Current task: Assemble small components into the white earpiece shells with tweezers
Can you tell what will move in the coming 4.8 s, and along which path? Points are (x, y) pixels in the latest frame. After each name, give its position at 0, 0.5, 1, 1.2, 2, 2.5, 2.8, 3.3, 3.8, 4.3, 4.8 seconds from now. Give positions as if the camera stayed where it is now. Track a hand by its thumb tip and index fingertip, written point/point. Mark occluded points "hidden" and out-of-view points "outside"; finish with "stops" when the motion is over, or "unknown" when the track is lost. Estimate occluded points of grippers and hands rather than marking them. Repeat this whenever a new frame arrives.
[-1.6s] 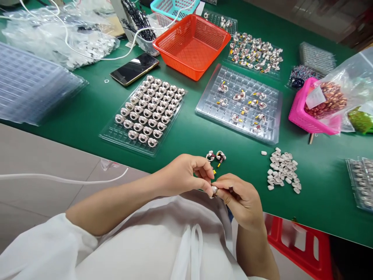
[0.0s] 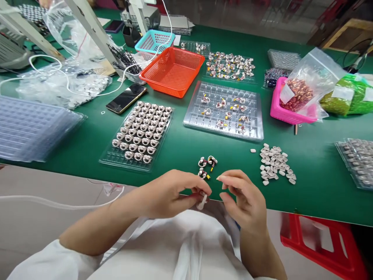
white earpiece shell: (202, 201) (209, 190) (210, 180) (211, 182) (209, 180) (207, 180) (206, 181) (206, 180) (205, 184) (209, 179) (208, 179)
metal tweezers: (219, 198) (225, 188) (226, 183) (227, 186) (223, 183) (222, 186) (223, 189) (225, 185) (218, 189) (219, 179) (219, 177)
left hand: (200, 196)/(212, 199) (202, 187)/(218, 187) (209, 179)/(212, 177) (208, 180)/(214, 177) (211, 179)/(212, 174) (214, 183)/(212, 176) (213, 185)/(212, 178) (213, 184)/(211, 178) (213, 186)/(209, 180) (211, 179)/(217, 179) (207, 178)/(210, 173)
right hand: (223, 194)/(219, 181) (213, 190)/(210, 192) (216, 181)/(215, 179) (217, 180)/(216, 179) (213, 183)/(213, 185) (212, 185)/(211, 184) (213, 186)/(208, 183) (212, 185)/(208, 183) (213, 188)/(207, 189) (211, 180)/(210, 184) (208, 178)/(209, 182)

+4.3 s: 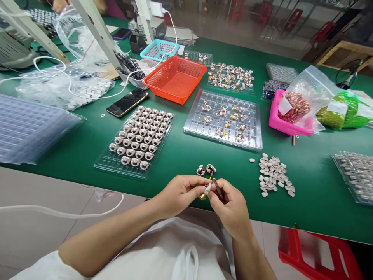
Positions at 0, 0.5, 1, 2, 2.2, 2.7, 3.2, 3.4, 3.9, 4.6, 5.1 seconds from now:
metal tweezers: (219, 190) (219, 187) (219, 183) (215, 184) (216, 183) (222, 202) (213, 201) (206, 206) (246, 193) (247, 215) (240, 214)
left hand: (210, 189)/(216, 190) (206, 188)/(209, 183) (205, 190)/(209, 186) (203, 191)/(207, 191) (203, 191)/(208, 191) (207, 193)/(206, 188) (206, 191)/(208, 189) (206, 194)/(207, 191) (208, 191)/(207, 187) (209, 187)/(208, 181) (208, 185)/(209, 180)
right hand: (210, 190)/(209, 195) (207, 188)/(208, 192) (209, 186)/(209, 190) (207, 189)/(206, 193) (207, 189)/(206, 192) (210, 197)/(205, 196) (213, 198)/(203, 195) (212, 204)/(200, 200) (237, 192)/(227, 186) (231, 208)/(232, 202) (224, 207)/(224, 200)

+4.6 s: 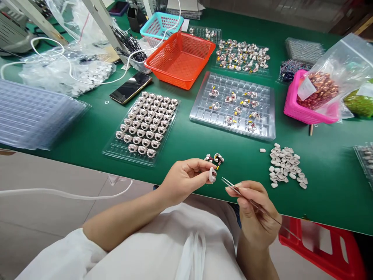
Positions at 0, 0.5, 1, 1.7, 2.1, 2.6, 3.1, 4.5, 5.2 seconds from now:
metal tweezers: (258, 207) (251, 206) (249, 203) (251, 195) (246, 188) (248, 206) (245, 202) (236, 212) (249, 197)
right hand: (241, 199)/(243, 193) (233, 197)/(235, 191) (231, 195)/(233, 189) (234, 190)/(234, 185) (240, 186)/(237, 183) (234, 198)/(235, 193) (231, 195)/(232, 190) (225, 195)/(230, 190) (233, 190)/(235, 185)

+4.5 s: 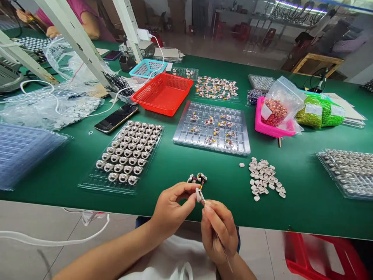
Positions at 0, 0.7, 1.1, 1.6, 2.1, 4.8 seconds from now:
white earpiece shell: (199, 195) (196, 195) (196, 197) (196, 200) (199, 201) (201, 205)
metal tweezers: (216, 232) (228, 213) (227, 197) (239, 199) (218, 198) hidden
left hand: (198, 195)/(202, 191) (201, 197)/(201, 191) (200, 198)/(202, 194) (201, 201)/(201, 199) (205, 199)/(205, 198) (205, 208)/(208, 197)
right hand: (207, 216)/(207, 208) (214, 209)/(213, 203) (218, 197)/(215, 195) (231, 197)/(221, 201) (199, 205)/(201, 200) unknown

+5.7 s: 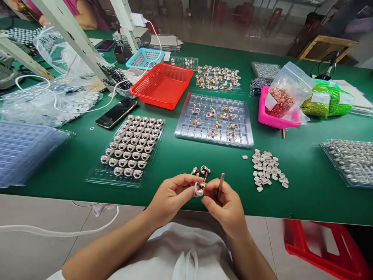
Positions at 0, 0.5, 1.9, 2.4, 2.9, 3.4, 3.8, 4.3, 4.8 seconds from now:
white earpiece shell: (199, 189) (201, 189) (204, 197) (200, 199) (209, 192) (206, 193) (200, 190) stops
metal tweezers: (220, 187) (220, 191) (217, 185) (217, 191) (225, 186) (223, 191) (245, 196) (241, 205) (236, 203)
left hand: (202, 187)/(203, 182) (202, 187)/(203, 182) (199, 196)/(210, 190) (201, 201)/(203, 194) (206, 196)/(211, 190) (205, 195)/(209, 191) (203, 192)/(201, 190) (204, 188)/(201, 187) (203, 188)/(201, 186)
right hand: (203, 197)/(206, 194) (206, 192)/(203, 192) (205, 195)/(209, 194) (204, 199)/(203, 195) (209, 190)/(212, 190) (206, 195)/(209, 193) (236, 192)/(221, 193) (234, 204)/(229, 196) (228, 203)/(224, 196)

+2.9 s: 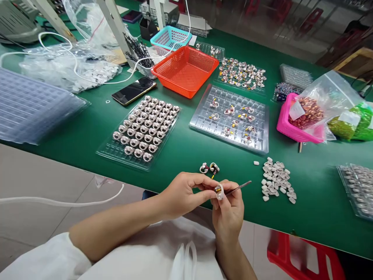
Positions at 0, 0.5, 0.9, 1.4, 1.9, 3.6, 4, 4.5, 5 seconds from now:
white earpiece shell: (219, 191) (216, 192) (212, 188) (211, 185) (211, 185) (210, 182) (213, 188) stops
metal tweezers: (237, 189) (235, 194) (260, 205) (254, 213) (248, 209) (226, 186) (230, 191) (230, 195) (228, 192)
left hand: (217, 195)/(222, 190) (215, 194)/(218, 191) (215, 190)/(212, 187) (216, 187)/(212, 185) (215, 186)/(212, 184) (216, 184)/(214, 183) (220, 192)/(217, 185) (220, 193)/(220, 189) (219, 192)/(220, 189)
right hand: (220, 190)/(222, 190) (216, 194)/(220, 193) (250, 198)/(234, 195) (246, 210)/(243, 201) (239, 207)/(237, 199) (211, 185)/(208, 184) (215, 189)/(213, 192) (215, 195)/(214, 194) (217, 190)/(214, 192)

